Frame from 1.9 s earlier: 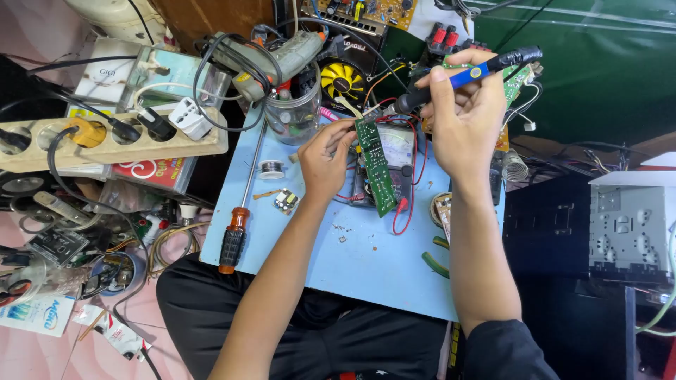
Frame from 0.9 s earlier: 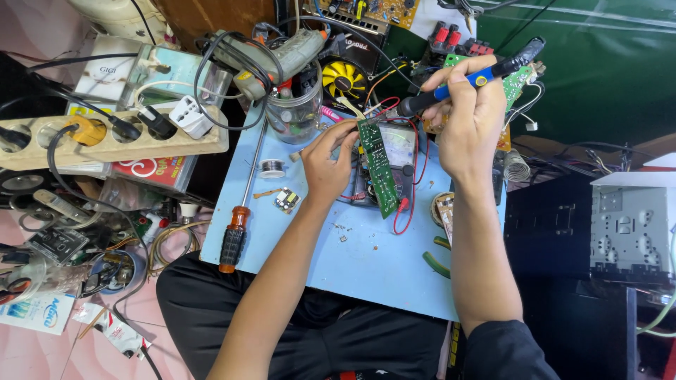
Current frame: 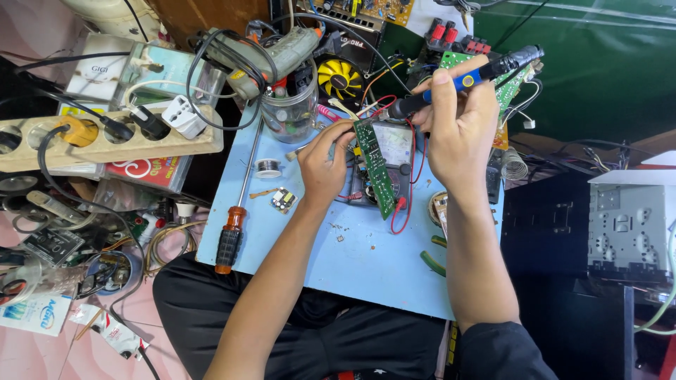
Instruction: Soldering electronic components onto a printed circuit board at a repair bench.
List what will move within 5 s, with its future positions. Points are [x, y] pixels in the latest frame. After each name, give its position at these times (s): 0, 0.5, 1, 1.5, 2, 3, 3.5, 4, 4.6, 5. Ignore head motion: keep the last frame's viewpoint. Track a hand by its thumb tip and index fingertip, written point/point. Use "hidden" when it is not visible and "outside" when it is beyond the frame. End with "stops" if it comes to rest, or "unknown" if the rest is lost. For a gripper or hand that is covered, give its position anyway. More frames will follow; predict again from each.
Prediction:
right hand: [445, 72]/[439, 82] [442, 71]/[435, 82] [449, 58]/[456, 79] [471, 57]/[467, 77] [459, 60]/[456, 76] [455, 59]/[453, 76] [449, 59]/[445, 70] [458, 59]/[444, 66] [455, 59]/[438, 68] [450, 59]/[439, 71]

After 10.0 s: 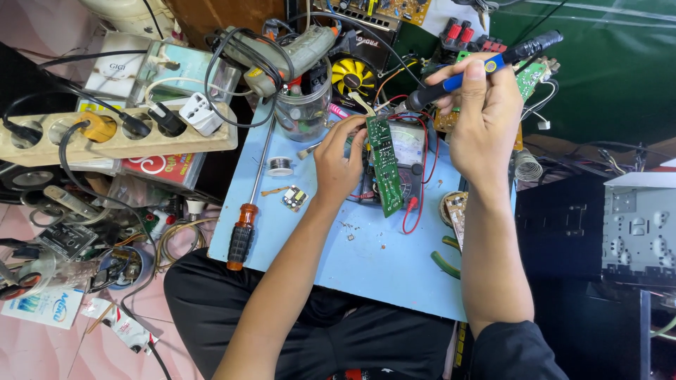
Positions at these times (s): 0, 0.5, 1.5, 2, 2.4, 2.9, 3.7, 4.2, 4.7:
right hand: [479, 63]/[459, 72] [475, 64]/[461, 70] [467, 66]/[455, 72] [464, 63]/[456, 75] [488, 54]/[479, 66] [479, 60]/[466, 70] stops

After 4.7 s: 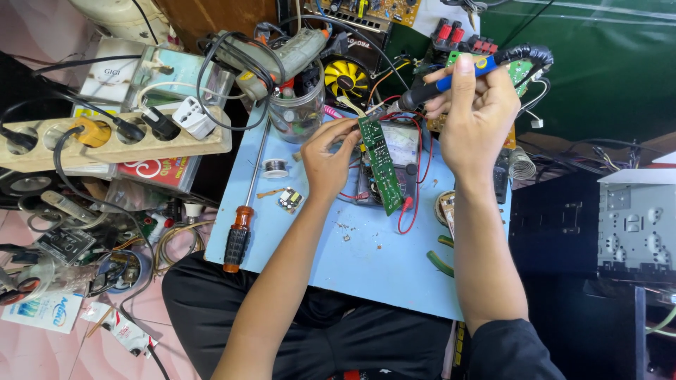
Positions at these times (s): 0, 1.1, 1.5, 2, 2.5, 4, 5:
right hand: [467, 58]/[452, 69] [465, 60]/[453, 72] [463, 60]/[453, 70] [466, 59]/[453, 71] [465, 60]/[452, 72] [441, 66]/[429, 75] [440, 78]/[449, 73]

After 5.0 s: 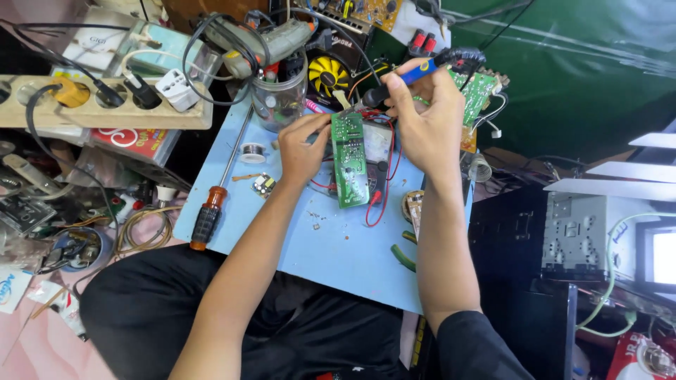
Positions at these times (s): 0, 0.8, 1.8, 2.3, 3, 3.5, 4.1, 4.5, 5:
left hand: [331, 123]/[334, 116] [333, 135]/[334, 128] [330, 137]/[331, 130] [331, 138]/[332, 130] [331, 140]/[335, 132] [332, 137]/[334, 129] stops

